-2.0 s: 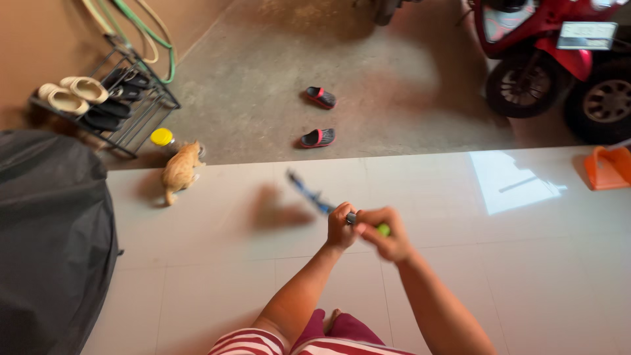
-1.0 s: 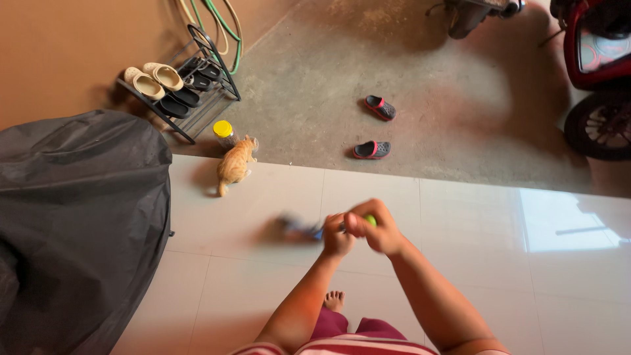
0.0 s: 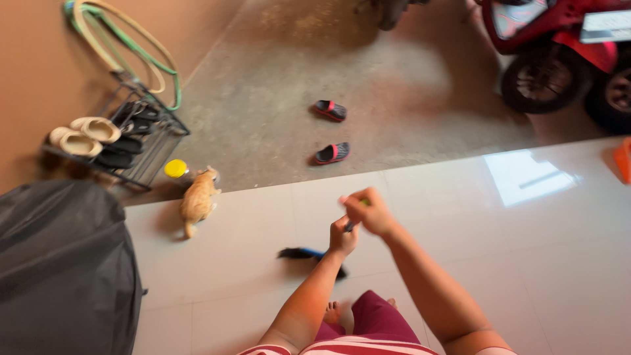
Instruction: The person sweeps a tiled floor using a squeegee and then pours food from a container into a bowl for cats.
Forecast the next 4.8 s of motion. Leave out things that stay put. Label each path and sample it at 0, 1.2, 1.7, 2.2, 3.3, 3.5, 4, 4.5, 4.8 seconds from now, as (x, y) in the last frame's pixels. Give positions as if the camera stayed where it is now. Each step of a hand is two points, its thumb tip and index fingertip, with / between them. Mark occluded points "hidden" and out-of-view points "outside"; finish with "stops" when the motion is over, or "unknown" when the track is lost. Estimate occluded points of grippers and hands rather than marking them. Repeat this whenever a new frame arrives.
blue broom with black bristles: (330, 248) (473, 233) (417, 196) outside (369, 225) (378, 204) (446, 162) outside (556, 306)
left hand: (359, 221)/(354, 225) (487, 247)/(482, 243) (438, 218)/(432, 215) (292, 326)/(291, 333) (402, 200)/(398, 207) (409, 194)/(408, 197) (461, 205)/(462, 196) outside (533, 340)/(539, 334)
right hand: (342, 198)/(357, 217) (517, 241)/(516, 253) (458, 247)/(455, 252) (290, 318)/(293, 322) (398, 168)/(408, 186) (408, 165)/(411, 180) (471, 202)/(465, 207) (564, 344)/(568, 347) (571, 332)/(556, 337)

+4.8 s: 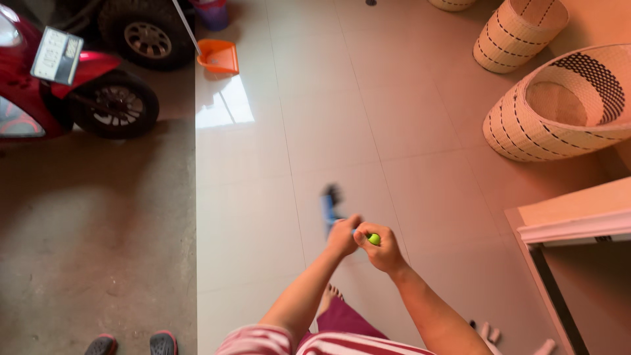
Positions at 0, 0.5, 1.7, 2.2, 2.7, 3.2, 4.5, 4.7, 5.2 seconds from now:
blue broom with black bristles: (337, 220) (310, 195) (327, 110) (421, 54) (377, 19) (238, 31) outside outside outside
left hand: (364, 233)/(359, 226) (342, 199)/(348, 188) (357, 115)/(349, 118) (446, 70)/(440, 72) (378, 44)/(372, 44) (264, 34)/(262, 39) outside outside outside
right hand: (357, 235)/(362, 243) (379, 187)/(374, 188) (358, 108)/(358, 111) (457, 25)/(454, 33) (360, 7)/(367, 18) (268, 17)/(269, 21) outside outside outside

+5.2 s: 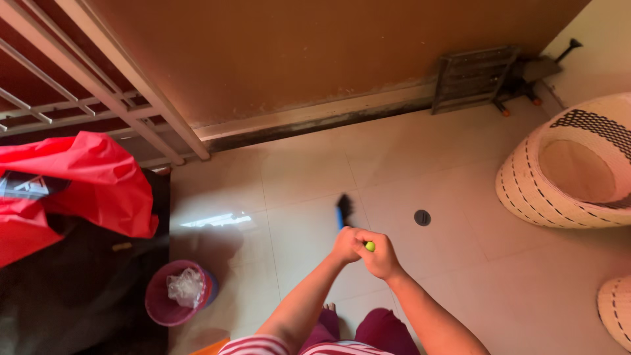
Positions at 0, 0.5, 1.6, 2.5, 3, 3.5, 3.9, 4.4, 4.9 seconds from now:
blue broom with black bristles: (345, 225) (299, 174) (327, 99) (377, 76) (322, 83) (287, 110) (234, 98) (202, 128) (252, 217)
left hand: (368, 247)/(365, 243) (319, 185)/(313, 183) (360, 112)/(351, 115) (399, 84)/(394, 84) (339, 85)/(336, 87) (291, 94)/(293, 100) (253, 103)/(254, 108) (215, 125)/(213, 129) (226, 246)/(226, 257)
right hand: (353, 241)/(356, 249) (308, 166)/(309, 169) (368, 100)/(368, 104) (404, 57)/(403, 61) (350, 59)/(354, 61) (286, 70)/(297, 72) (258, 103)/(262, 96) (214, 120)/(220, 115) (228, 229)/(231, 222)

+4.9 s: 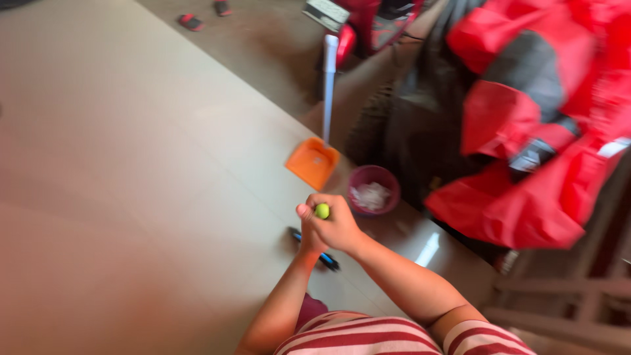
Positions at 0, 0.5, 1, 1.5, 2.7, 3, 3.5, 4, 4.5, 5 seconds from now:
blue broom with black bristles: (317, 247) (210, 130) (240, 31) outside outside outside outside outside outside outside
left hand: (330, 214)/(326, 209) (249, 139)/(245, 131) (243, 61)/(242, 57) (184, 18)/(182, 17) outside outside outside outside outside outside
right hand: (297, 207)/(308, 218) (221, 122)/(230, 133) (191, 22)/(209, 34) outside outside outside outside outside outside outside

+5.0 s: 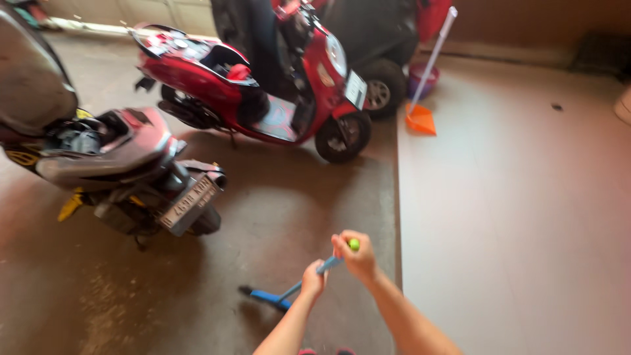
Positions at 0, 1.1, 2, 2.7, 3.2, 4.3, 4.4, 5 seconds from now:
blue broom with black bristles: (300, 284) outside outside outside outside outside outside outside
left hand: (328, 265)/(328, 267) outside outside outside outside outside outside outside
right hand: (334, 233)/(340, 248) outside outside outside outside outside outside outside

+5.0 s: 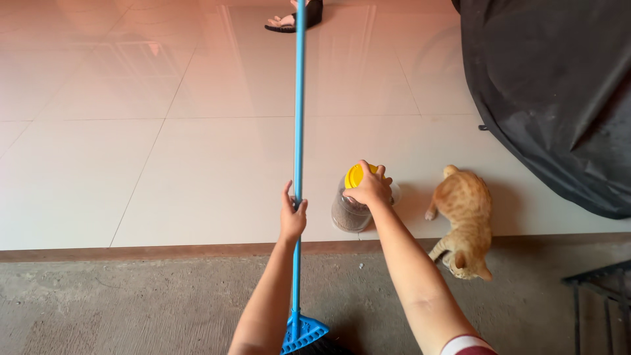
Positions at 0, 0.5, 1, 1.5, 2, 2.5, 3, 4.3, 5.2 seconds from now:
blue broom with black bristles: (298, 182) (297, 202) (305, 208) (305, 208) (305, 208) (305, 208) (305, 208) (305, 208) (300, 210)
clear plastic cat food jar: (351, 206) (360, 201) (356, 196) (352, 200) (350, 193) stops
yellow jar lid: (361, 178) (394, 201) (382, 210) (376, 217) (371, 213) (372, 217) (380, 201) (354, 168) (358, 163)
left hand: (306, 203)/(292, 185) (324, 215)/(306, 192) (367, 215)/(342, 170) (374, 210)/(359, 166) (377, 202)/(361, 167) (377, 203)/(362, 166) (362, 207)/(333, 165) (372, 184)/(342, 162) (303, 220)/(280, 205)
right hand: (348, 196)/(358, 164) (385, 193)/(400, 188) (382, 208)/(381, 195) (389, 208)/(371, 202) (390, 205)/(364, 201) (389, 207)/(368, 204) (376, 201)/(385, 185) (341, 155)/(366, 159) (340, 172)/(363, 145)

